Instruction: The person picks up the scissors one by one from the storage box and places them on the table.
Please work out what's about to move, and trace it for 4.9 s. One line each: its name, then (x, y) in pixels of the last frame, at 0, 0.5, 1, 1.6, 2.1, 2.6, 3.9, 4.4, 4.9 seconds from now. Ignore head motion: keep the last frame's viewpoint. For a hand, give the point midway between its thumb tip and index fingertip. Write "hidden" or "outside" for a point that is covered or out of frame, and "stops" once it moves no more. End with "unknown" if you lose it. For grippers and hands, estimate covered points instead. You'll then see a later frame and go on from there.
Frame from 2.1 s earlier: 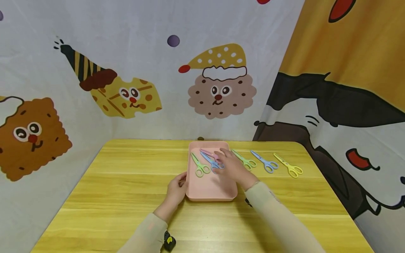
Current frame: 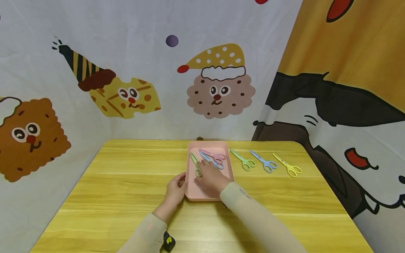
light green scissors: (197, 167) (197, 166) (197, 165) (198, 166) (198, 166) (198, 166) (203, 163) (208, 162) (212, 161)
right hand: (196, 171) (196, 171) (198, 172) (200, 175) (201, 176) (203, 175) (207, 170) (210, 166) (214, 167)

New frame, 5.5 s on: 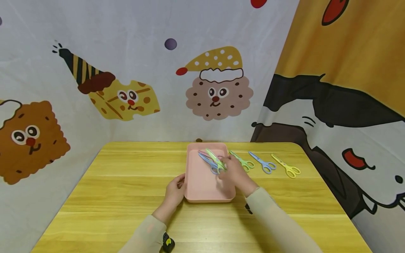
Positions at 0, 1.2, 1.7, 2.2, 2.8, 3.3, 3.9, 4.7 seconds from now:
light green scissors: (217, 162) (233, 163) (240, 166) (243, 170) (243, 174) (243, 177) stops
right hand: (221, 167) (236, 170) (243, 173) (246, 177) (248, 180) (248, 184) stops

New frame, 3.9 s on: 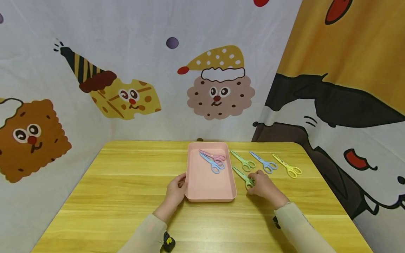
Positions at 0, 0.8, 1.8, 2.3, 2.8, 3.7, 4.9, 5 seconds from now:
right hand: (249, 185) (250, 186) (251, 187) (250, 186) (249, 181) (234, 167) (210, 170) (210, 171)

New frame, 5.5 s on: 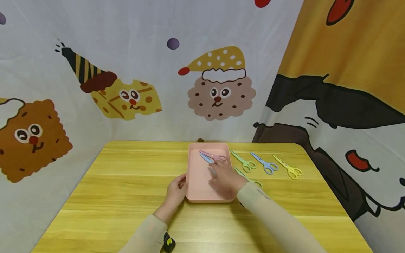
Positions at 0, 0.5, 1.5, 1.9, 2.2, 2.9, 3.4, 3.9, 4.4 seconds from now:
light blue scissors: (209, 161) (210, 162) (210, 165) (210, 165) (210, 165) (210, 166) (211, 164) (216, 161) (220, 160)
right hand: (210, 173) (211, 171) (213, 170) (214, 170) (214, 170) (214, 172) (215, 169) (219, 164) (224, 163)

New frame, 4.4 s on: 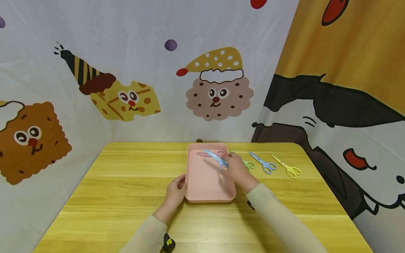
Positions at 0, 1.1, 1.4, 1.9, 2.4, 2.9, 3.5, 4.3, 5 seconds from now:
light blue scissors: (218, 160) (235, 159) (239, 161) (245, 164) (253, 167) (259, 171) (265, 175) (270, 180) (270, 181)
right hand: (222, 163) (238, 164) (242, 165) (250, 169) (256, 173) (264, 177) (271, 182) (276, 187) (277, 189)

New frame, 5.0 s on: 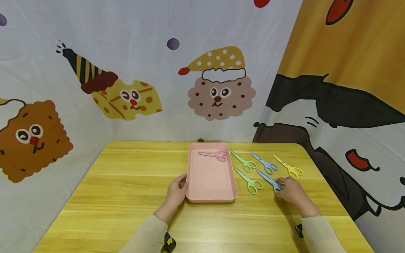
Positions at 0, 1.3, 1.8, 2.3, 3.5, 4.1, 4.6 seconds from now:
right hand: (279, 189) (278, 189) (278, 189) (277, 189) (260, 172) (248, 167) (234, 162)

